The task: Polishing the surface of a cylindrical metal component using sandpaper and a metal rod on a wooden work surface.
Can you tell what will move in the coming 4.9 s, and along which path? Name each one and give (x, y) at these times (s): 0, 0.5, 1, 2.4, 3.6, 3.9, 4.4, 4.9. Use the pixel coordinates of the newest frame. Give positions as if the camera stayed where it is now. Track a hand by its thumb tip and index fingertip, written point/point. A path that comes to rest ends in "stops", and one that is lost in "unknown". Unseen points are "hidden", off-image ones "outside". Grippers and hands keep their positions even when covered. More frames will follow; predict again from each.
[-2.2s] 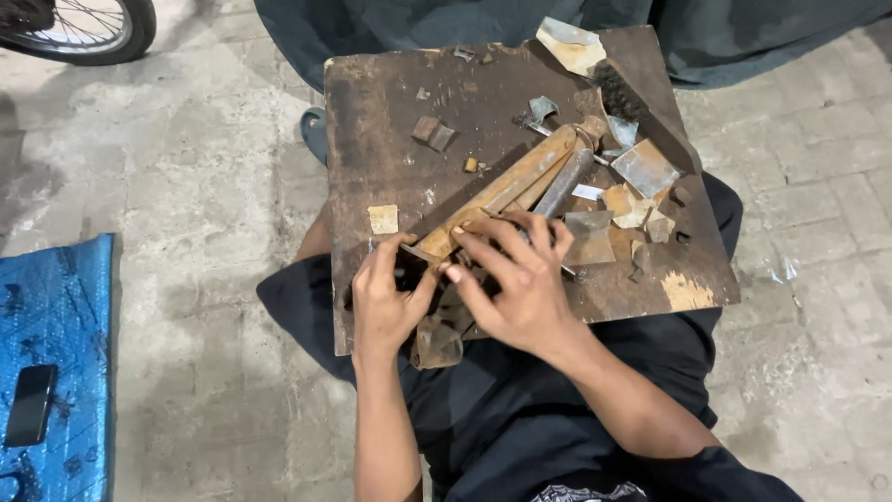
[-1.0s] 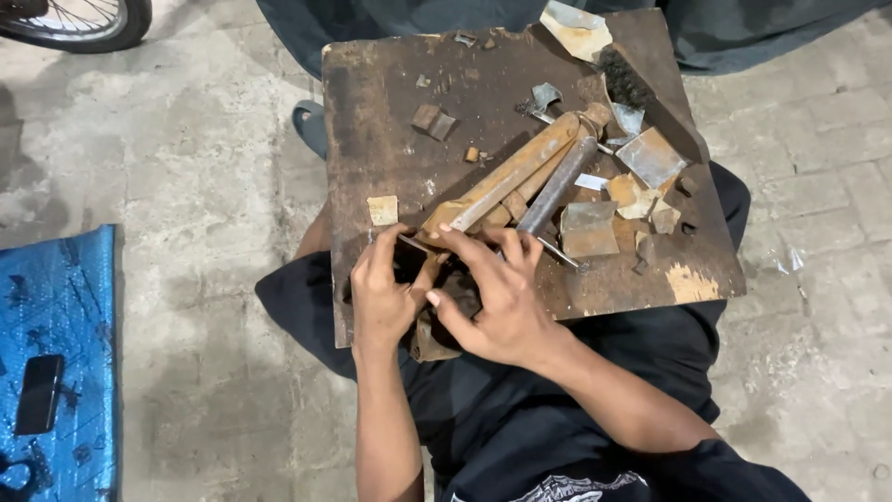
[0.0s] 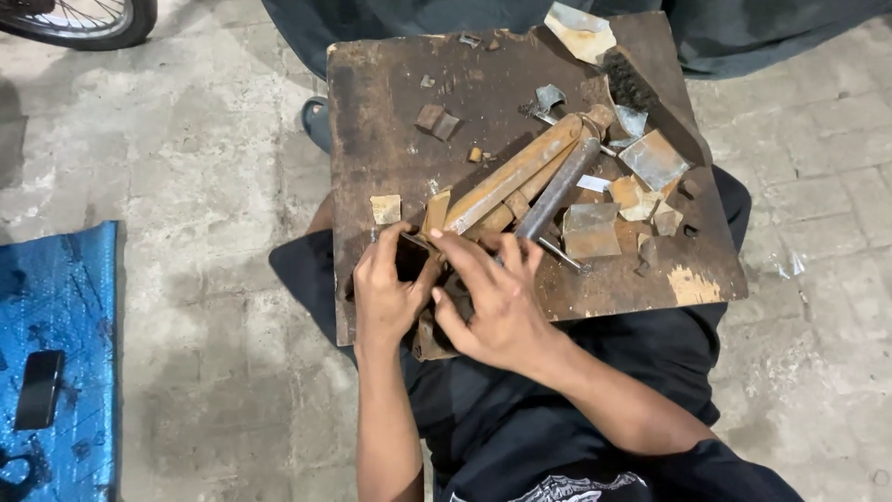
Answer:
small rust-stained sandpaper piece: (436, 213) (454, 203) (445, 218) (471, 196) (454, 218) (450, 211) (445, 211) (435, 202)
right hand: (438, 293)/(430, 231) (458, 270)/(451, 208) (448, 280)/(442, 228) (473, 250)/(457, 207) (444, 230)/(453, 219) (435, 220)/(451, 201) (435, 212)/(447, 196) (426, 208)/(444, 200)

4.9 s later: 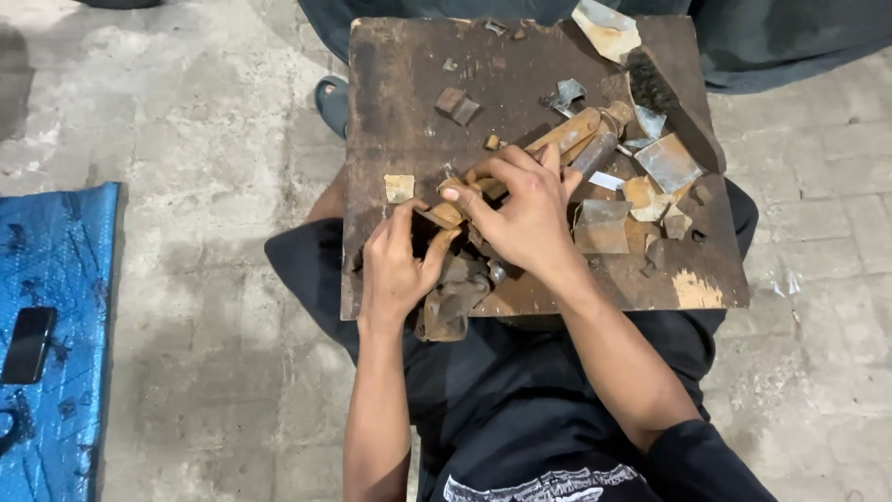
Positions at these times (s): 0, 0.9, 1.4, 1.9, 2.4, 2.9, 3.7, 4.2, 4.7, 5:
small rust-stained sandpaper piece: (459, 187) (466, 198) (455, 186) (465, 193) (471, 192) (475, 186) (476, 200) (476, 204) (464, 202) (455, 193)
right hand: (450, 192)/(467, 186) (458, 209)/(467, 192) (445, 188)/(470, 185) (451, 203)/(472, 190) (456, 200)/(475, 187) (467, 185)/(481, 187) (472, 200)/(476, 207) (472, 207)/(473, 209) (459, 208)/(459, 210) (454, 198)/(454, 200)

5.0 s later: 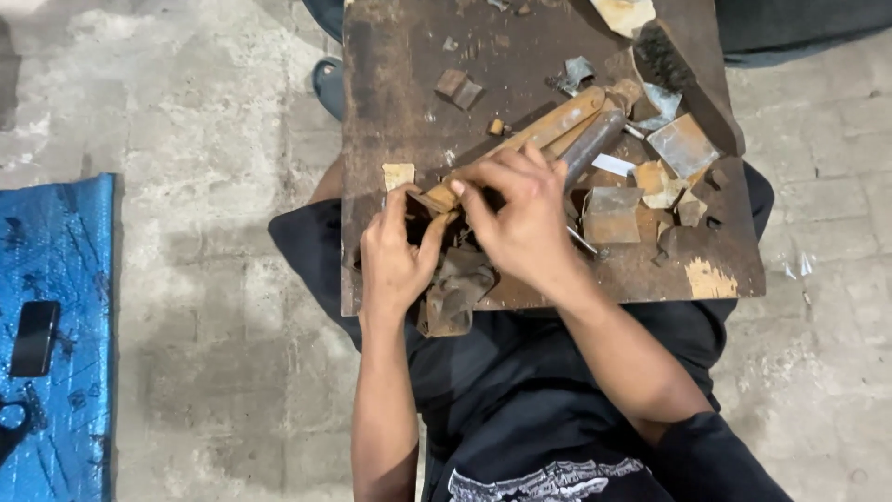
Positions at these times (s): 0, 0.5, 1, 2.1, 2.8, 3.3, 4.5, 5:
small rust-stained sandpaper piece: (459, 180) (466, 178) (471, 175) (456, 176) (450, 166) (461, 177) (465, 180) (482, 174)
right hand: (457, 185)/(457, 188) (464, 182)/(465, 186) (469, 181)/(470, 185) (454, 181)/(452, 179) (450, 171)/(450, 169) (459, 184)/(455, 180) (462, 192)/(461, 185) (481, 184)/(477, 178)

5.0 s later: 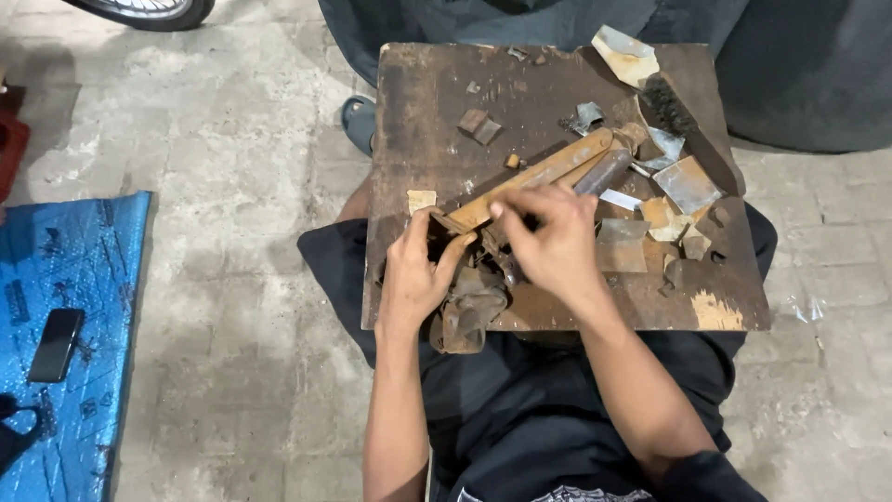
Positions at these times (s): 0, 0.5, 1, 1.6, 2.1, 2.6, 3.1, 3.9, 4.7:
small rust-stained sandpaper piece: (498, 202) (491, 190) (500, 190) (476, 211) (521, 186) (501, 200) (483, 211) (476, 202) (480, 193)
right hand: (496, 211)/(493, 205) (492, 196)/(486, 193) (498, 194)/(497, 196) (477, 220)/(475, 216) (518, 191)/(520, 191) (498, 207)/(496, 207) (480, 215)/(477, 216) (478, 209)/(480, 213) (480, 198)/(480, 204)

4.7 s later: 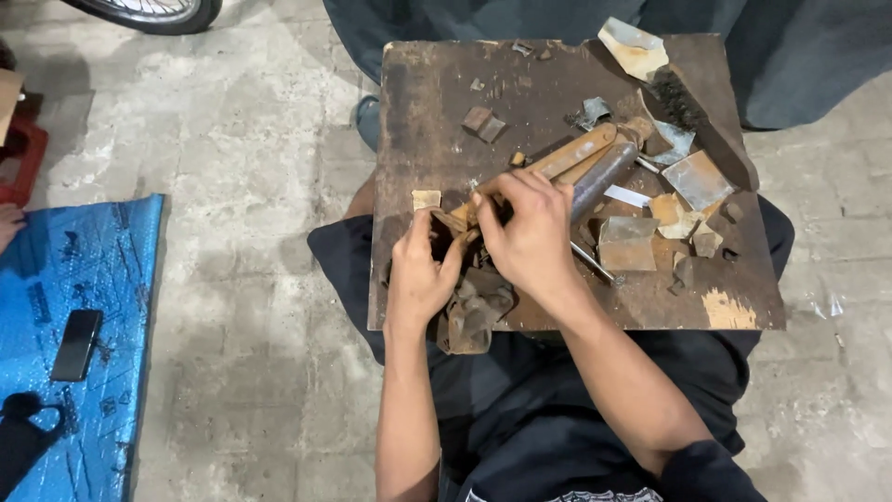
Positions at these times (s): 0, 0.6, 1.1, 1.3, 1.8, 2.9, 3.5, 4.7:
small rust-stained sandpaper piece: (478, 192) (478, 201) (477, 206) (493, 188) (484, 217) (479, 214) (468, 200) (470, 199)
right hand: (478, 197)/(478, 203) (479, 203)/(481, 213) (478, 210)/(480, 219) (493, 191)/(493, 199) (479, 223)/(477, 229) (480, 222)/(476, 220) (473, 206)/(467, 202) (470, 208)/(470, 207)

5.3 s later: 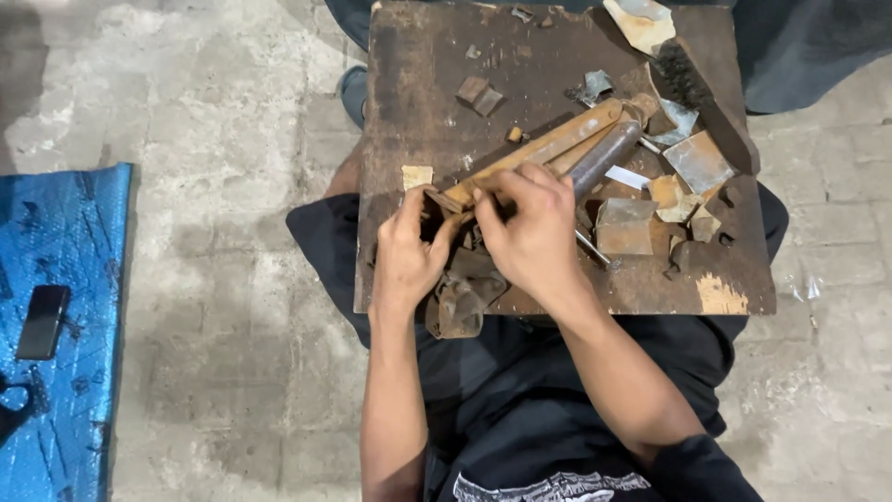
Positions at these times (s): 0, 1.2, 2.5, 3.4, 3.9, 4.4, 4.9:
small rust-stained sandpaper piece: (478, 187) (485, 178) (546, 133) (600, 99) (594, 109) (582, 119) (590, 113)
right hand: (476, 196)/(474, 196) (485, 186)/(487, 186) (543, 144)/(546, 142) (600, 110)/(596, 106) (599, 117)/(593, 114) (579, 127)/(578, 123) (593, 124)/(588, 116)

